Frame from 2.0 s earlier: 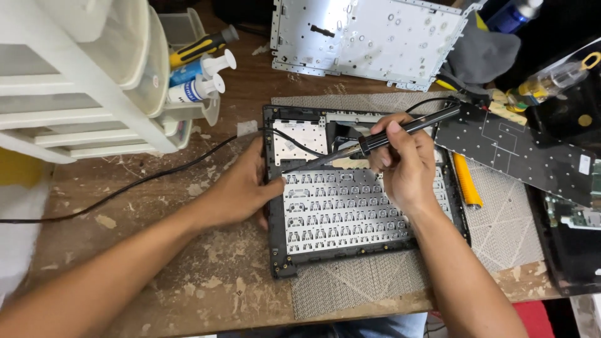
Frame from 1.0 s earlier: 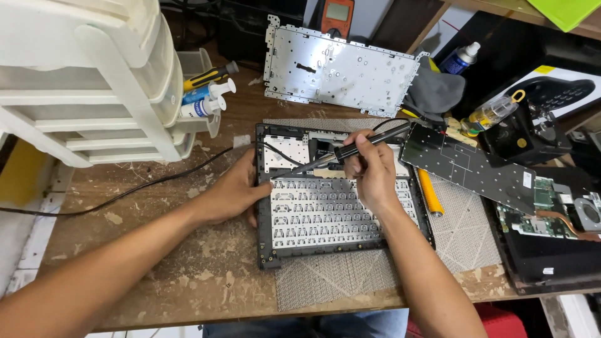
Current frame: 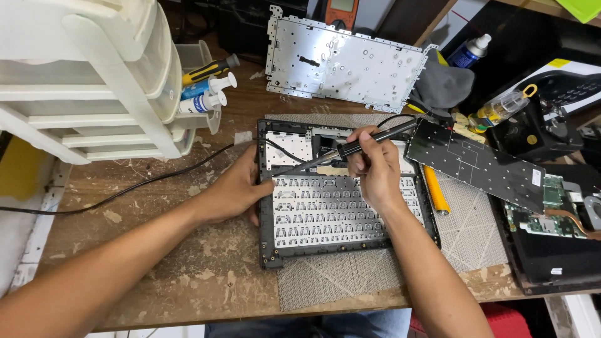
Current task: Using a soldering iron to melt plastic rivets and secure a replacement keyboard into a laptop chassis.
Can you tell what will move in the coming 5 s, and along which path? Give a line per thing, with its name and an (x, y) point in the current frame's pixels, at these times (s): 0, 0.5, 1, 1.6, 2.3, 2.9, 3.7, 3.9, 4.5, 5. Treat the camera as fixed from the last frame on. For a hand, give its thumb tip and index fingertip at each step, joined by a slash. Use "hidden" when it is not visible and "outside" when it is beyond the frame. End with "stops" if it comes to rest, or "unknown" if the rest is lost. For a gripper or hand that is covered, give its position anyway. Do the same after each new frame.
black soldering iron: (348, 149) (349, 148) (352, 147) (367, 150) (367, 152) (358, 156) (346, 158) stops
black laptop chassis with silver keyboard: (344, 192) (343, 191) (343, 191) (335, 187) (330, 180) stops
left hand: (273, 184)/(273, 163) (271, 186)/(273, 164) (269, 182)/(272, 164) (265, 172)/(268, 158) (276, 191)/(252, 160) (271, 189)/(257, 152) (263, 186)/(268, 161) (264, 187)/(270, 166) (265, 187)/(272, 168) (270, 188)/(275, 166)
right hand: (365, 135)/(351, 140) (365, 134)/(351, 139) (368, 133)/(352, 139) (383, 132)/(367, 139) (383, 136)/(368, 144) (373, 139)/(357, 146) (364, 142)/(350, 148) stops

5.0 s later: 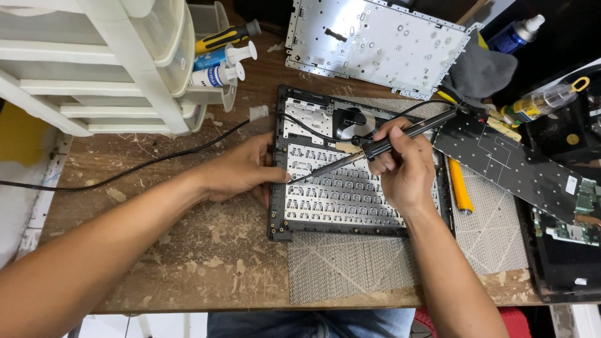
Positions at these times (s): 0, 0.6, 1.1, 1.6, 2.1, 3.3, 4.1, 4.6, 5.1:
black soldering iron: (376, 148) (375, 148) (375, 149) (375, 148) (374, 148) (380, 148) (390, 149) (389, 149) (381, 151)
black laptop chassis with silver keyboard: (358, 168) (358, 168) (358, 168) (358, 169) (358, 169) (358, 168) (361, 167) (363, 155) (363, 154)
left hand: (291, 178)/(295, 152) (287, 178)/(292, 157) (289, 180)/(294, 159) (288, 180)/(293, 157) (288, 178)/(294, 158) (289, 180)/(296, 156) (291, 180)/(276, 143) (298, 184)/(275, 135) (290, 187)/(272, 132)
right hand: (397, 133)/(379, 139) (396, 133)/(377, 138) (396, 132)/(377, 138) (395, 132)/(377, 137) (395, 131)/(376, 137) (402, 130)/(383, 137) (410, 131)/(392, 139) (409, 133)/(390, 140) (403, 137)/(385, 143)

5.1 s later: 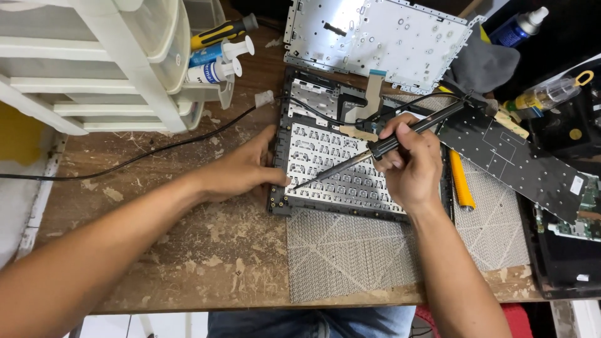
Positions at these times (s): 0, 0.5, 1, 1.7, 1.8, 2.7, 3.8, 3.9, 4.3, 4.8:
black soldering iron: (381, 147) (377, 147) (374, 147) (374, 148) (374, 148) (373, 147) (380, 147) (384, 147) (398, 143) (402, 144)
left hand: (289, 185)/(270, 129) (288, 183)/(273, 129) (286, 183)/(272, 130) (282, 177)/(269, 129) (283, 178)/(268, 128) (282, 177)/(269, 129) (287, 183)/(271, 132) (285, 183)/(270, 133) (302, 188)/(285, 134) (278, 173)/(276, 146)
right hand: (404, 133)/(386, 140) (400, 131)/(381, 137) (396, 131)/(376, 138) (394, 131)/(374, 137) (395, 131)/(375, 137) (392, 129)/(373, 137) (401, 129)/(382, 137) (404, 130)/(386, 137) (420, 126)/(400, 133) (420, 123)/(400, 132)

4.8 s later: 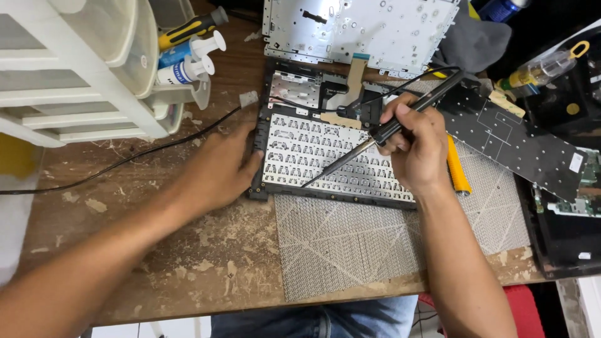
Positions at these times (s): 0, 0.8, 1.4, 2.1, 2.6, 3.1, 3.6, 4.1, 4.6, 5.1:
black soldering iron: (385, 132) (362, 136) stops
left hand: (258, 172)/(257, 143) (266, 206)/(272, 195) (267, 205)/(270, 198) (269, 203)/(269, 197) stops
right hand: (402, 109)/(383, 120) (373, 116)/(358, 125) stops

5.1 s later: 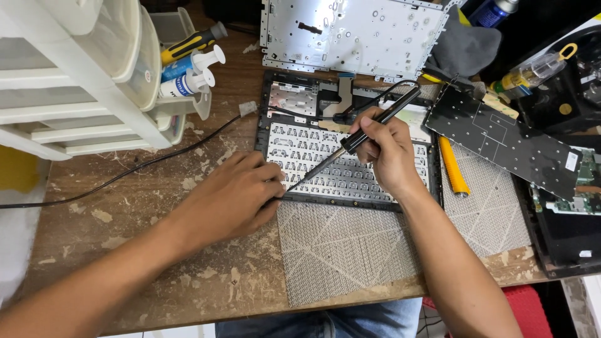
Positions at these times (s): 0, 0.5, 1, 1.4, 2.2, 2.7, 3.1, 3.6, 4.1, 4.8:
black soldering iron: (355, 140) (355, 138) (360, 137) (379, 130) (415, 110) (444, 124) (436, 127) (425, 125) stops
left hand: (271, 208)/(269, 202) (271, 209)/(272, 202) (268, 213)/(275, 199) (274, 213)/(279, 200) (335, 238)/(342, 193) (376, 219)/(372, 203) (378, 210)/(373, 197) (361, 206)/(362, 194) stops
right hand: (367, 122)/(353, 131) (367, 121)/(353, 131) (371, 119)/(358, 128) (390, 113)/(374, 121) (422, 85)/(416, 102) (458, 95)/(437, 116) (450, 97)/(428, 118) (438, 99)/(418, 120) stops

